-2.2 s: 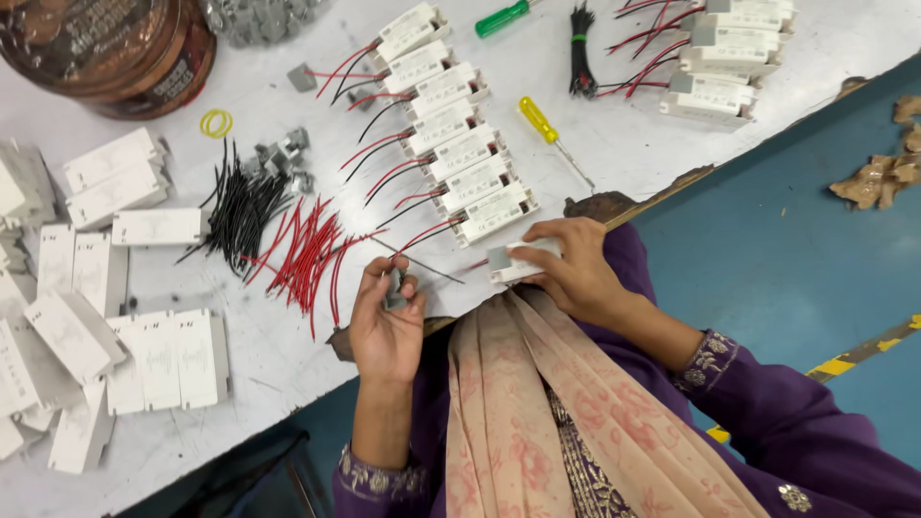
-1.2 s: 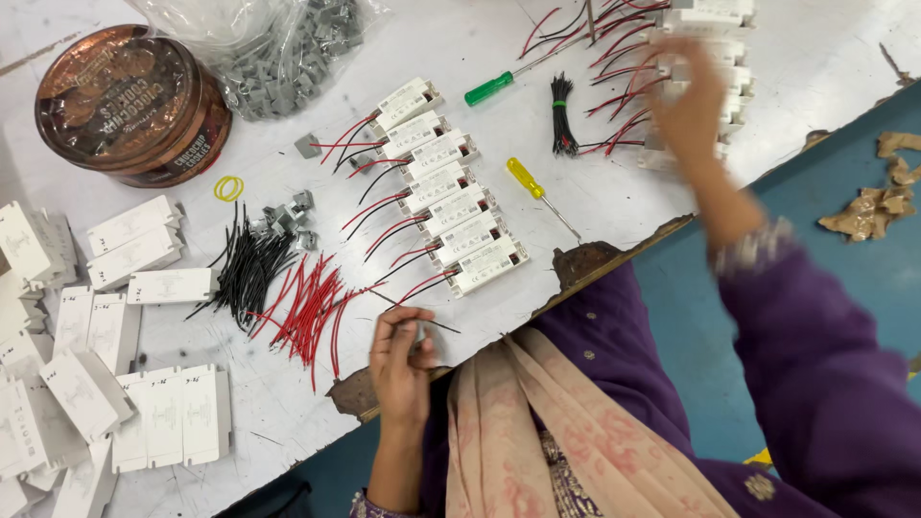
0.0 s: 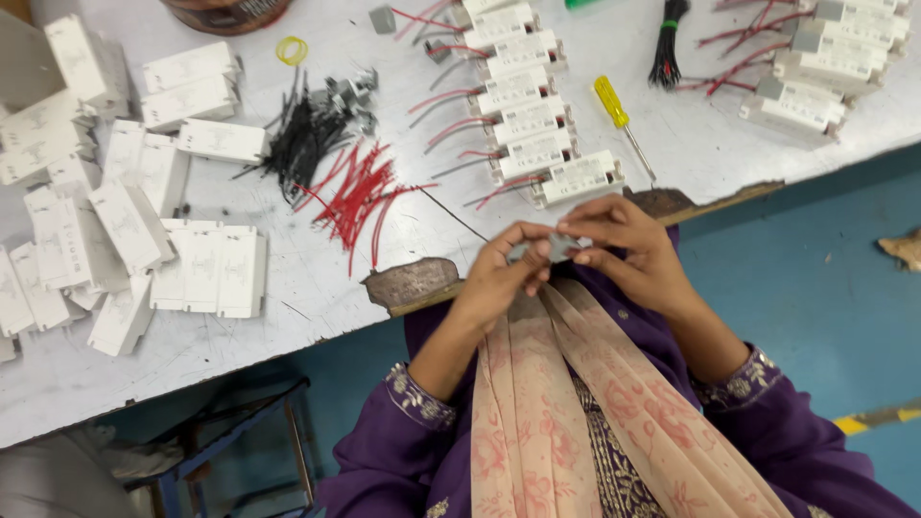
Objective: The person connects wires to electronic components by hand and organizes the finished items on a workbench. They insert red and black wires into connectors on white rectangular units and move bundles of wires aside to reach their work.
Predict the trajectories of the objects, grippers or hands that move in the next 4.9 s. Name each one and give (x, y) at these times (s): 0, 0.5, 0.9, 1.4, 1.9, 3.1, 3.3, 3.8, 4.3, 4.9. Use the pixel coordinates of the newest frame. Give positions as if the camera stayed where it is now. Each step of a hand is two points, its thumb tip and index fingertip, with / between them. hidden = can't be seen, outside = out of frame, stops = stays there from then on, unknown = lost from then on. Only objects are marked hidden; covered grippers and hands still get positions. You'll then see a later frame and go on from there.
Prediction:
white wired driver unit: (578, 177) (578, 177) (580, 191) (579, 192) (570, 192) (572, 188) (570, 191) (574, 185) (580, 189) (590, 237)
small gray plastic cap: (563, 246) (571, 217) (583, 173) (565, 193) (555, 196) (550, 194) (542, 202) (557, 209) (560, 218) (563, 229)
left hand: (547, 244)/(555, 239) (545, 217)/(549, 214) (547, 170)/(545, 171) (532, 207)/(529, 202) (534, 207)/(529, 201) (563, 224)/(535, 166) (558, 220)/(532, 175) (551, 217)/(536, 193) (554, 210)/(539, 191) (551, 232)/(537, 214)
right hand: (577, 259)/(565, 230) (595, 232)/(585, 201) (595, 189)/(590, 158) (568, 204)/(558, 177) (559, 205)/(548, 185) (560, 219)/(543, 173) (555, 227)/(546, 178) (542, 209)/(552, 187) (549, 200)/(558, 184) (592, 245)/(590, 204)

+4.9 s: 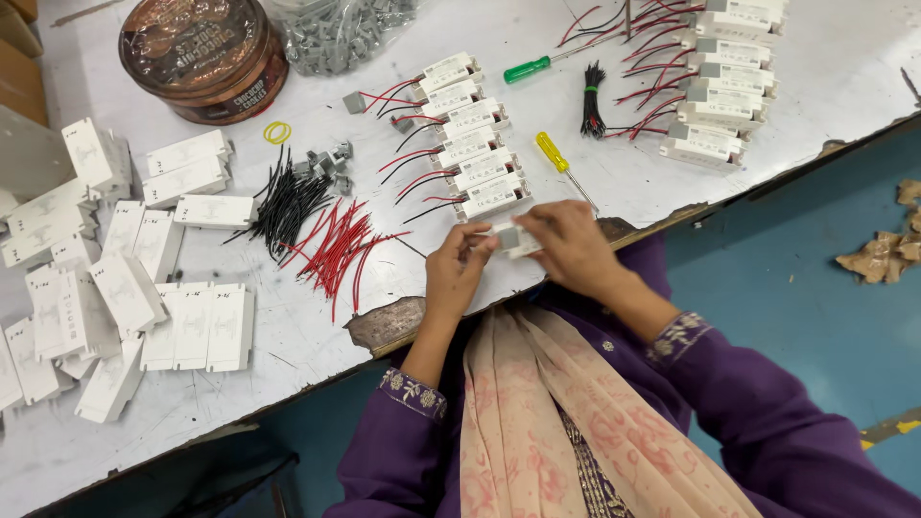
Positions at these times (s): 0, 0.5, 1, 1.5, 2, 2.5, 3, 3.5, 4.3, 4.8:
white wired driver unit: (525, 237) (741, 31) hidden hidden hidden hidden hidden hidden hidden hidden
white wired driver unit: (492, 196) (492, 196) (492, 196) (492, 196) (492, 196) (492, 196) (492, 196) (518, 191) (528, 205) (527, 206)
small gray plastic cap: hidden hidden hidden (449, 232) (455, 213) (512, 204) (517, 189) (517, 179) (506, 194) (503, 199)
left hand: (495, 239)/(484, 226) (456, 204)/(461, 205) (469, 198)/(472, 201) (427, 202)/(440, 176) (465, 207)/(452, 181) (499, 228)/(478, 196) (503, 235)/(487, 200) (481, 198)/(478, 193) (486, 211)/(484, 206) (488, 211)/(482, 202)
right hand: (535, 251)/(527, 213) (749, 56)/(759, 20) unknown

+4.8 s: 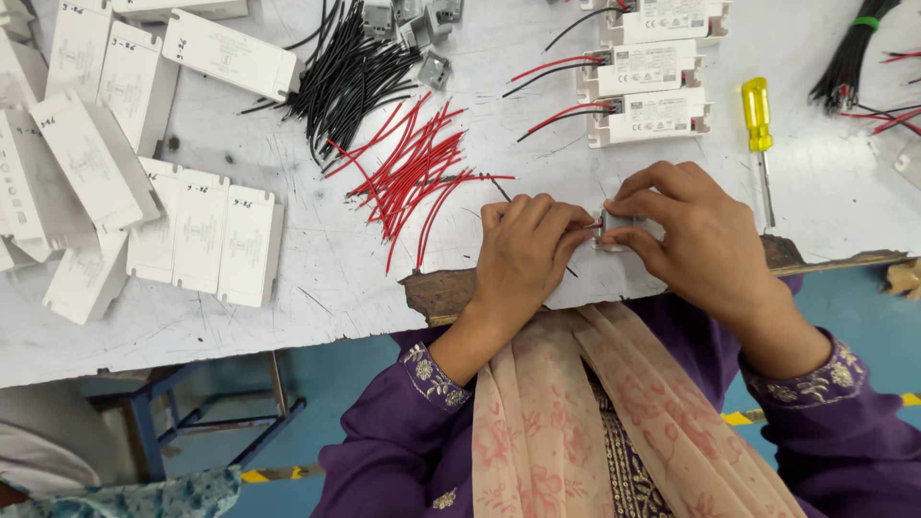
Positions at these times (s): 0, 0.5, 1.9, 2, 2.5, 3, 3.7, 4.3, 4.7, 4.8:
white wired driver unit: (642, 230) (647, 219) (657, 219) (659, 226) outside hidden hidden hidden outside outside
small gray plastic cap: (616, 222) (614, 214) (631, 227) (633, 228) hidden hidden hidden hidden outside outside
small gray plastic cap: hidden hidden hidden hidden hidden hidden hidden (638, 199) (699, 202) (700, 184)
left hand: (589, 233)/(585, 219) (590, 230)/(588, 213) (601, 236)/(606, 198) (609, 239)/(598, 205) (610, 242)/(604, 217) (524, 215)/(519, 195) (471, 125)/(449, 94) (610, 221)/(609, 206) (682, 224)/(677, 207) (682, 209)/(681, 193)
right hand: (609, 236)/(615, 209) (610, 228)/(614, 190) (600, 221)/(631, 198) (610, 252)/(646, 203) outside (889, 136)/(903, 124) (851, 436)/(867, 430) (721, 257)/(756, 186) (692, 228)/(702, 168) (697, 210)/(712, 146)

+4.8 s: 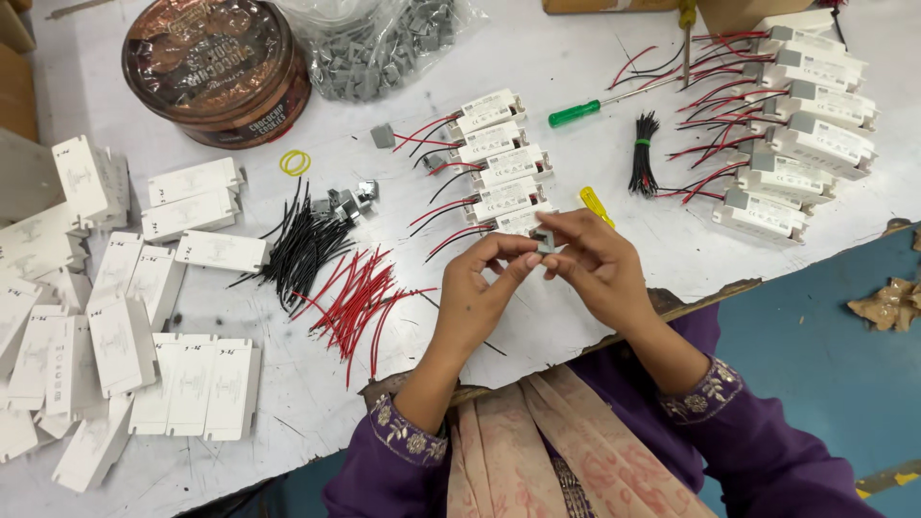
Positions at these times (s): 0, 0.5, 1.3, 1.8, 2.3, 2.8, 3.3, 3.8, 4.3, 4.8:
white wired driver unit: (521, 222) (519, 232) (528, 254) (527, 247) (539, 249) (525, 238) (524, 242) (521, 238) (536, 253) (532, 244)
small gray plastic cap: (543, 242) (511, 219) (496, 240) (491, 233) (504, 239) (503, 247) (498, 244) (512, 247) (528, 251) hidden
left hand: (532, 259)/(533, 250) (481, 239)/(478, 235) (497, 257)/(492, 244) (499, 254)/(497, 244) (499, 260)/(494, 249) (518, 275)/(492, 232) (507, 265)/(498, 237) (500, 255)/(496, 237) (523, 262)/(505, 237) (514, 257)/(505, 234)
right hand: (550, 259)/(544, 218) (523, 226)/(514, 201) (517, 260)/(508, 237) (511, 263)/(511, 238) (511, 269)/(509, 242) (508, 260)/(509, 225) (497, 267)/(512, 232) (486, 253)/(509, 235) (523, 281)/(529, 232) (510, 261)/(514, 224)

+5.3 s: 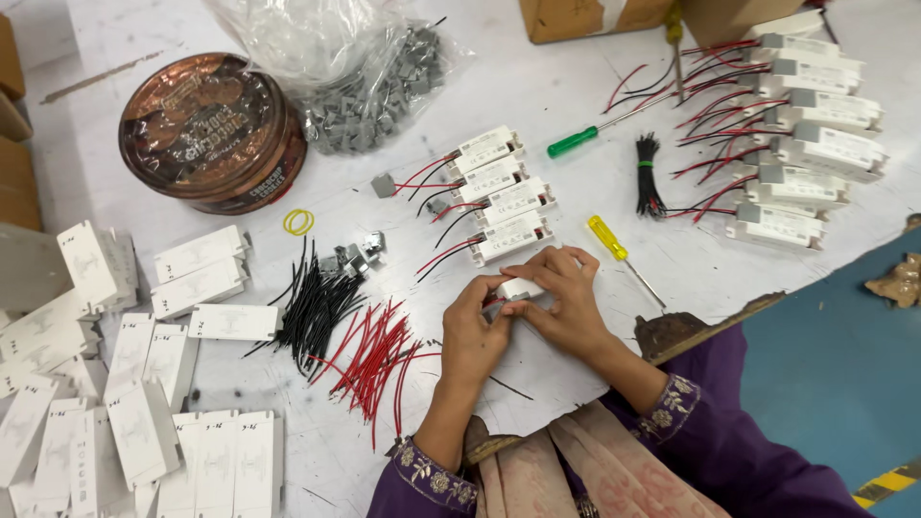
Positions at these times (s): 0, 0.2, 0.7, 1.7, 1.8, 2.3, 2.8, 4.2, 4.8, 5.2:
white wired driver unit: (524, 288) (524, 282) (512, 278) (776, 207) (763, 215) (744, 232) (744, 232) (744, 232) hidden hidden
white wired driver unit: (511, 236) (511, 236) (511, 236) (511, 236) (511, 236) (511, 236) (506, 312) (514, 316) (499, 339) (501, 339)
white wired driver unit: (514, 201) (514, 201) (514, 201) (514, 201) (514, 201) (514, 201) (500, 286) (518, 286) stops
white wired driver unit: (491, 178) (491, 178) (491, 178) (491, 178) (491, 178) (466, 200) (477, 261) (491, 267) stops
white wired driver unit: (485, 150) (485, 150) (485, 150) (485, 150) (485, 150) (460, 174) (470, 236) (486, 239) stops
small gray plastic cap: hidden hidden (497, 282) (744, 197) (737, 206) (715, 223) (715, 223) (715, 223) hidden hidden
small gray plastic cap: (383, 186) (383, 186) (383, 186) (383, 186) (383, 186) (383, 186) (366, 202) hidden hidden hidden
small gray plastic cap: (437, 207) (437, 207) (437, 207) (437, 207) (437, 207) (437, 207) (437, 207) (523, 345) (508, 331) (481, 333)
left hand: (515, 301)/(503, 279) (509, 297)/(502, 274) (505, 291)/(490, 270) (487, 292)/(489, 277) (464, 288)/(465, 272) (418, 358)/(408, 337) (384, 211)/(368, 167) (515, 327)/(514, 333) (461, 348)/(455, 340) (461, 353)/(456, 346)
right hand: (502, 311)/(505, 271) (498, 307)/(504, 268) (503, 311)/(510, 261) (738, 232)/(776, 205) (716, 241)/(749, 215) (462, 188)/(450, 153) (465, 255)/(452, 223) (525, 360)/(522, 328) (518, 344)/(501, 315) (492, 345)/(472, 322)

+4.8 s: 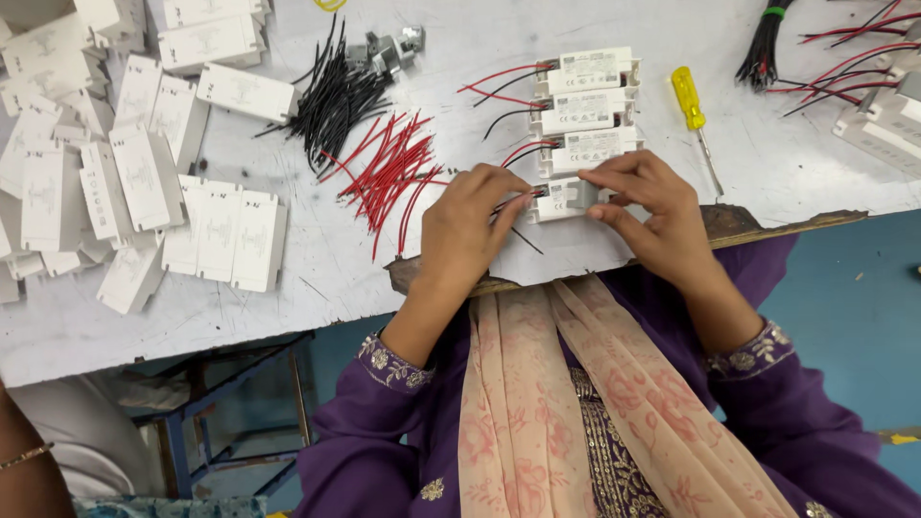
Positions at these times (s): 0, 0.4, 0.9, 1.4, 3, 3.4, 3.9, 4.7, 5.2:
white wired driver unit: (570, 200) (571, 201) (572, 196) (581, 211) (632, 163) (643, 156) (649, 168) (586, 163) (546, 177)
small gray plastic cap: (586, 191) (559, 187) (556, 196) (561, 201) hidden hidden hidden hidden hidden
left hand: (526, 196)/(521, 186) (522, 204)/(519, 195) (524, 201)/(520, 194) (529, 205)/(529, 197) (612, 202)/(614, 174) (621, 194)/(616, 154) (628, 197)/(622, 168) (579, 179)/(563, 169) (543, 194)/(535, 172)
right hand: (591, 211)/(584, 171) (560, 205)/(545, 172) (557, 202)/(548, 186) (552, 210)/(553, 185) (619, 150)/(621, 135) (630, 162)/(631, 149) (637, 177)/(642, 157) (581, 175)/(596, 143) (576, 195)/(573, 161)

